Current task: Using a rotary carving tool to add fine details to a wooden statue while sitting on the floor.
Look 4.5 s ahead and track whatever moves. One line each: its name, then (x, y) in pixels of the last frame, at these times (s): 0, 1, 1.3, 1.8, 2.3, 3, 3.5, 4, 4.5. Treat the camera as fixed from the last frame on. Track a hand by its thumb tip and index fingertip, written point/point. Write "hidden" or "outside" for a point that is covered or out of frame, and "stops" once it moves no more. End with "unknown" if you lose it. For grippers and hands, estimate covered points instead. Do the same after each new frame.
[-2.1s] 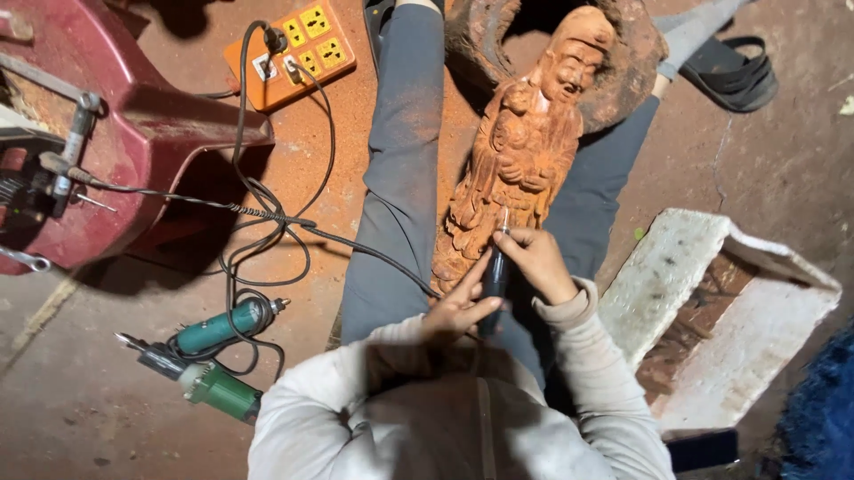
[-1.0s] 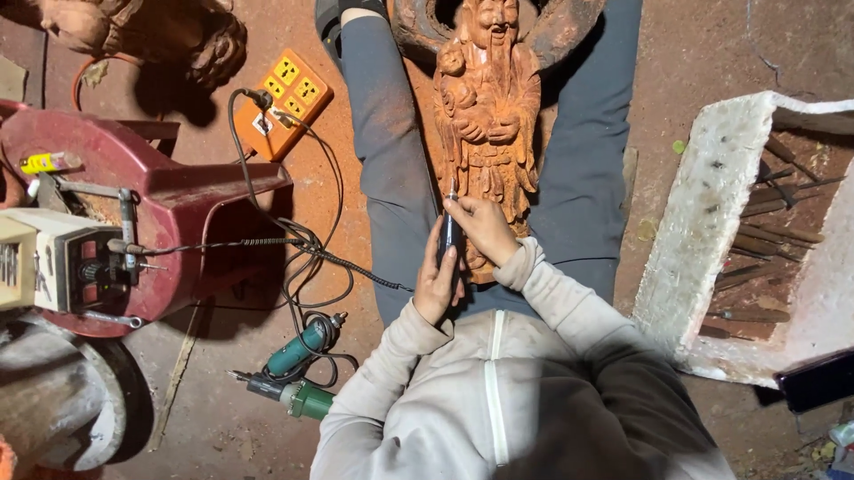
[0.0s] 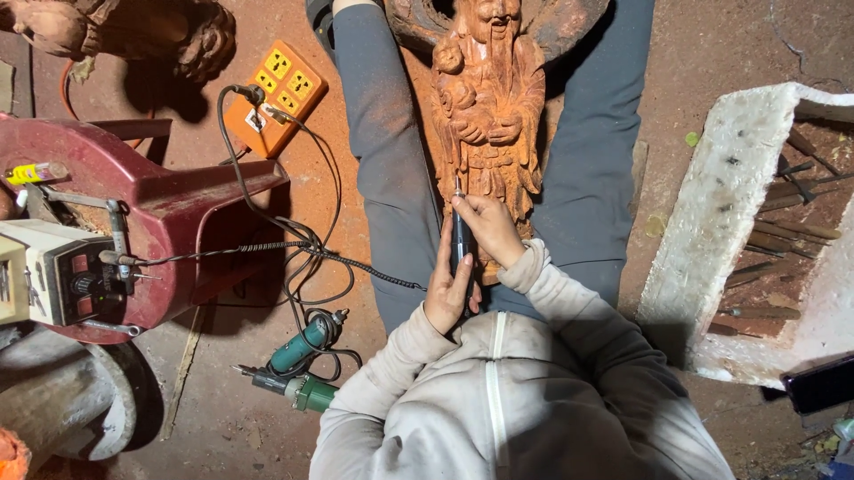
left hand: (465, 257)/(444, 218) (465, 259)/(444, 219) (464, 258)/(442, 218) (466, 252)/(446, 214) (473, 251)/(450, 211) (475, 250)/(450, 211) (478, 251)/(452, 212) (470, 253)/(445, 213) (463, 276)/(441, 231)

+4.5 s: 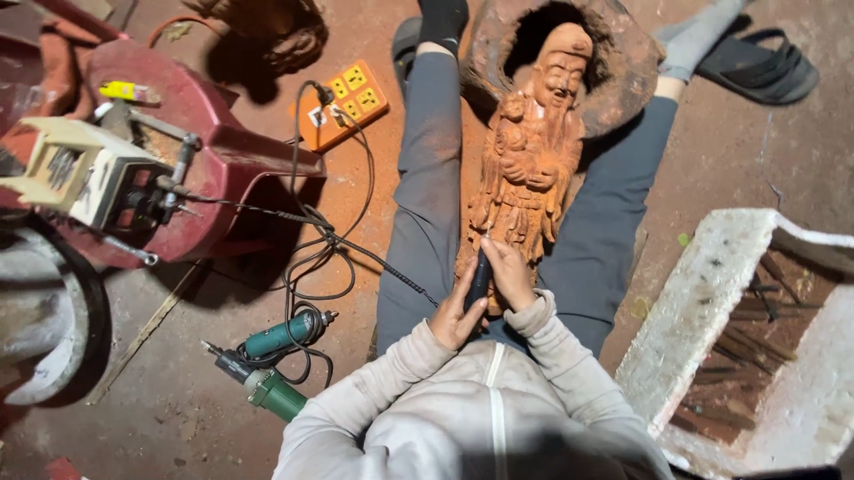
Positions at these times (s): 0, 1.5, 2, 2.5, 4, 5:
black rotary carving handpiece: (478, 279) hidden (633, 258) (630, 254) (633, 234) (631, 234)
left hand: (483, 300)/(476, 254) (172, 161)/(193, 162) (173, 159)/(189, 153) (167, 163)/(185, 162) (436, 254)/(431, 242) (434, 253)/(430, 240)

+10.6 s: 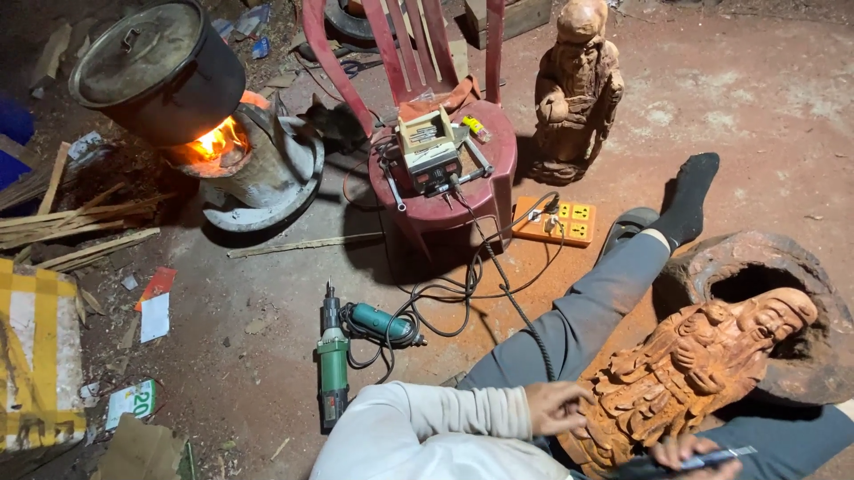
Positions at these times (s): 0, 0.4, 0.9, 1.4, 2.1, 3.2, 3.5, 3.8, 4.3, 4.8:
black rotary carving handpiece: (694, 460) (619, 424) (594, 409) (592, 407) (593, 412) (587, 410) (588, 411) (578, 394) (448, 203) (432, 113)
left hand: (582, 419)/(589, 399) (577, 443)/(586, 403) (576, 431)/(579, 394) (573, 427)/(583, 400) (572, 430)/(581, 405) (569, 430)/(576, 401) (568, 429)/(575, 402) (557, 405)/(567, 384) (434, 214)/(437, 196) (416, 128)/(421, 106)
right hand: (729, 454)/(694, 443) (665, 415)/(629, 411) (643, 409)/(609, 398) (653, 409)/(633, 395) (654, 411)/(649, 408) (649, 409)/(645, 408) (650, 410)/(644, 408) (644, 411)/(634, 401) (637, 411)/(630, 398) (643, 414)/(635, 402)

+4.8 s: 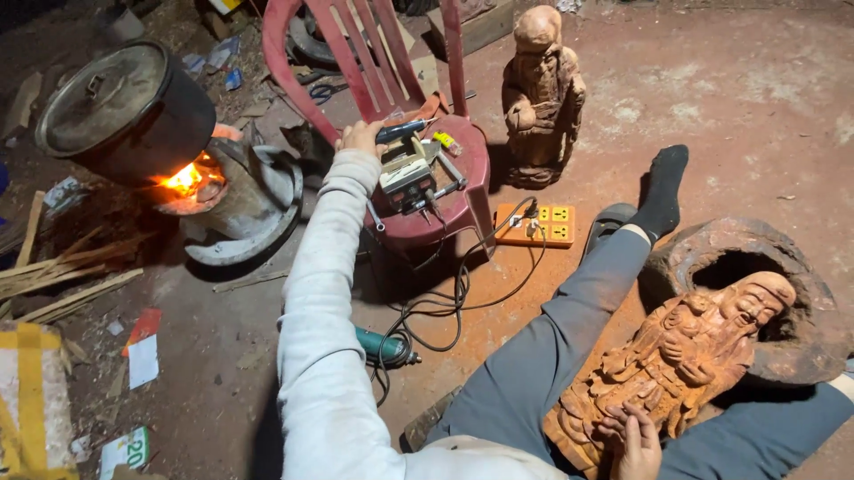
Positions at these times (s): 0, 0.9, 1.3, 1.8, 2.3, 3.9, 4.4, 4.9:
black rotary carving handpiece: (395, 132) (378, 140) stops
left hand: (381, 149)/(384, 126) (504, 338)/(523, 317) (552, 386)/(564, 347) (555, 375)/(569, 340) stops
right hand: (636, 418)/(628, 405) (728, 445)/(743, 440) (703, 437)/(742, 436) (710, 425)/(770, 426) (711, 427)/(768, 426) unknown

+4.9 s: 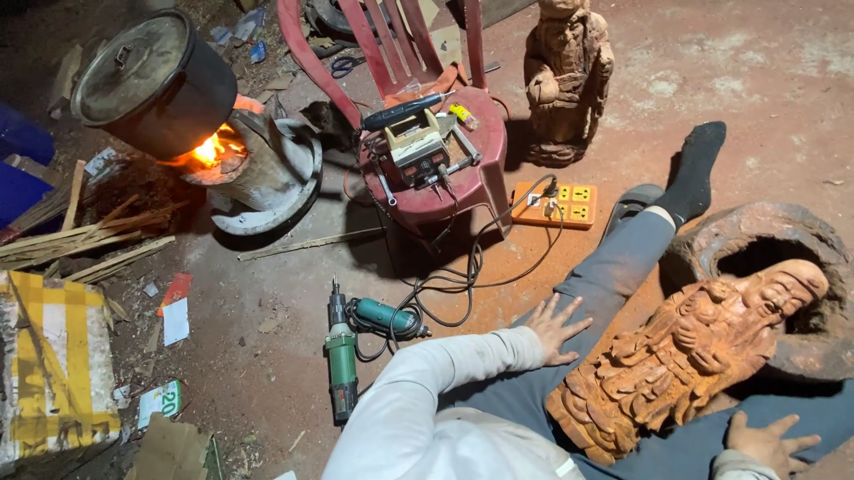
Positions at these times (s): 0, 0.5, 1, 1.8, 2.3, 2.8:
black rotary carving handpiece: (402, 111) (402, 111) (402, 111) (402, 111) (417, 77) (578, 325)
left hand: (576, 355)/(592, 319) (562, 362)/(580, 333) (530, 351)/(548, 335) (413, 134)/(410, 117) (401, 100)/(392, 77) (561, 352)/(566, 337)
right hand: (747, 418)/(805, 421) (748, 407)/(801, 413) (745, 399)/(799, 405) (747, 400)/(802, 410) (754, 410)/(809, 421) (622, 372)/(634, 329)

